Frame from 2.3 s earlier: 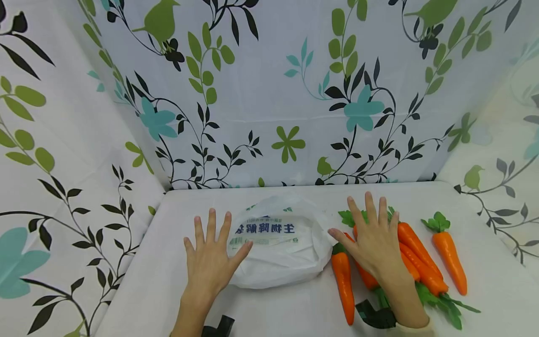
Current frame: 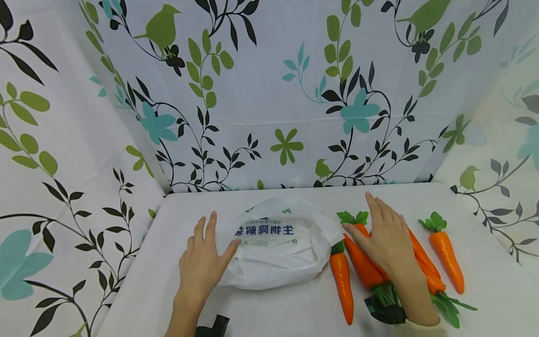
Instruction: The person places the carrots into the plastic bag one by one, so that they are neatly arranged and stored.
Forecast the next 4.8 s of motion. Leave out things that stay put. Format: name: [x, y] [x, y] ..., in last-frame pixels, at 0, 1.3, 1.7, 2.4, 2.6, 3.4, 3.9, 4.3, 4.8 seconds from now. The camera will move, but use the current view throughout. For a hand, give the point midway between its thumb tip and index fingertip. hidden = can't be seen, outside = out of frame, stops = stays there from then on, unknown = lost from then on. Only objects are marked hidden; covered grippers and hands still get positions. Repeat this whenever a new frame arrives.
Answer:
left hand: [222, 226] [219, 235] [218, 237] [215, 238] stops
right hand: [352, 209] [358, 214] [358, 216] [356, 221] [355, 222] [355, 229] [356, 233] stops

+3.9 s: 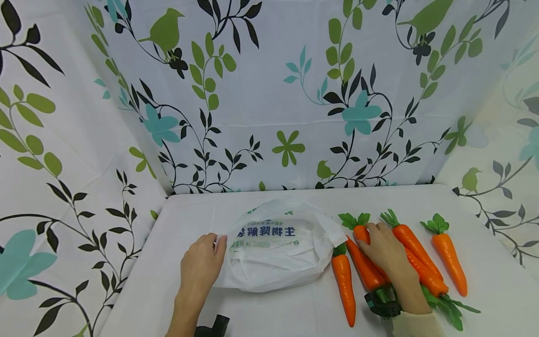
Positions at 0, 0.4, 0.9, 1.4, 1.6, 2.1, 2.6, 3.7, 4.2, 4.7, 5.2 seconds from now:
orange toy carrot with broad leaves: [368, 244] [368, 244] [366, 242] [364, 235] [365, 233] [365, 227] [361, 223] [340, 218] [322, 223] [309, 234] [290, 244]
right hand: [358, 235] [358, 237] [359, 237] [356, 230] [358, 227] [358, 222] [356, 218] [331, 216] [316, 223] [306, 233] [289, 243]

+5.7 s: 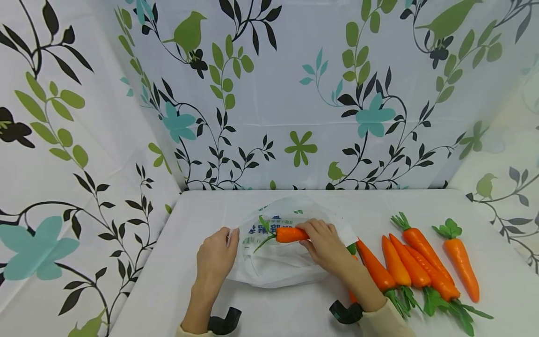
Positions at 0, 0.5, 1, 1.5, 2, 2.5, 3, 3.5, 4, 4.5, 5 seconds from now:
orange toy carrot with broad leaves: [298, 235] [297, 228] stops
left hand: [231, 238] [231, 237] [230, 235] [231, 228] stops
right hand: [294, 236] [293, 229] [289, 229] [288, 231] [287, 228] [287, 227] [287, 226] [285, 227] [286, 227] [298, 222] [331, 208]

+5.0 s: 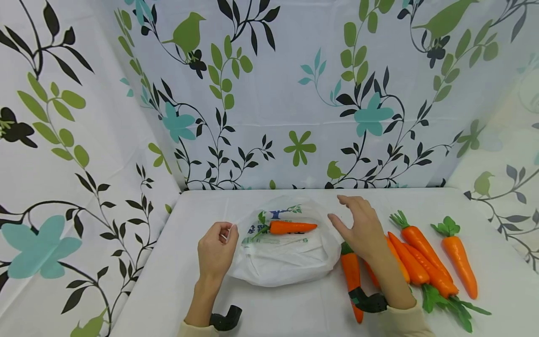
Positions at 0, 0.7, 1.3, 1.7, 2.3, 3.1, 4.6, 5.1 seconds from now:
orange toy carrot with thin stalks: [423, 248] [423, 248] [423, 248] [423, 248] [423, 248] [415, 241] [420, 229] [416, 222]
right hand: [330, 207] [375, 201] [402, 203] [411, 210] [412, 223] [406, 231] [410, 221] [407, 214]

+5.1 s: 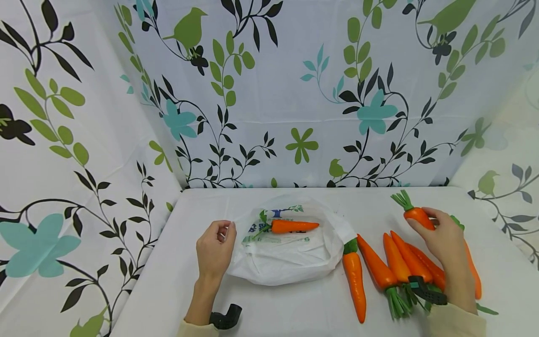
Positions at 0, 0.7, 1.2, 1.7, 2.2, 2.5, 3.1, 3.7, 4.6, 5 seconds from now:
orange toy carrot with thin stalks: [424, 221] [406, 216] [391, 215] [373, 215] [357, 217] [350, 218] [331, 218] [305, 225] [286, 231] [289, 232]
right hand: [411, 213] [391, 207] [375, 206] [358, 208] [342, 212] [334, 212] [314, 212] [287, 222] [266, 233] [269, 233]

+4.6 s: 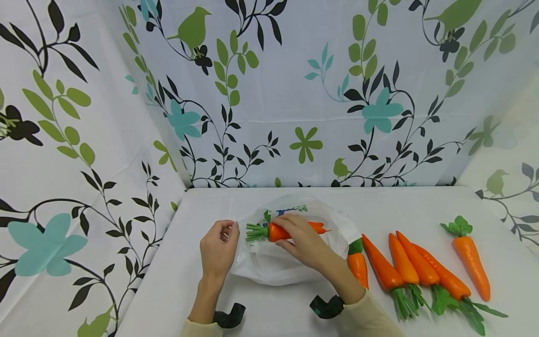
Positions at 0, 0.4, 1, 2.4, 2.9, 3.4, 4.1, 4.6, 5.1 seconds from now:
right hand: [270, 233] [273, 233] [277, 235] [284, 238] [282, 241] [283, 241] [293, 232] [308, 232] [328, 230]

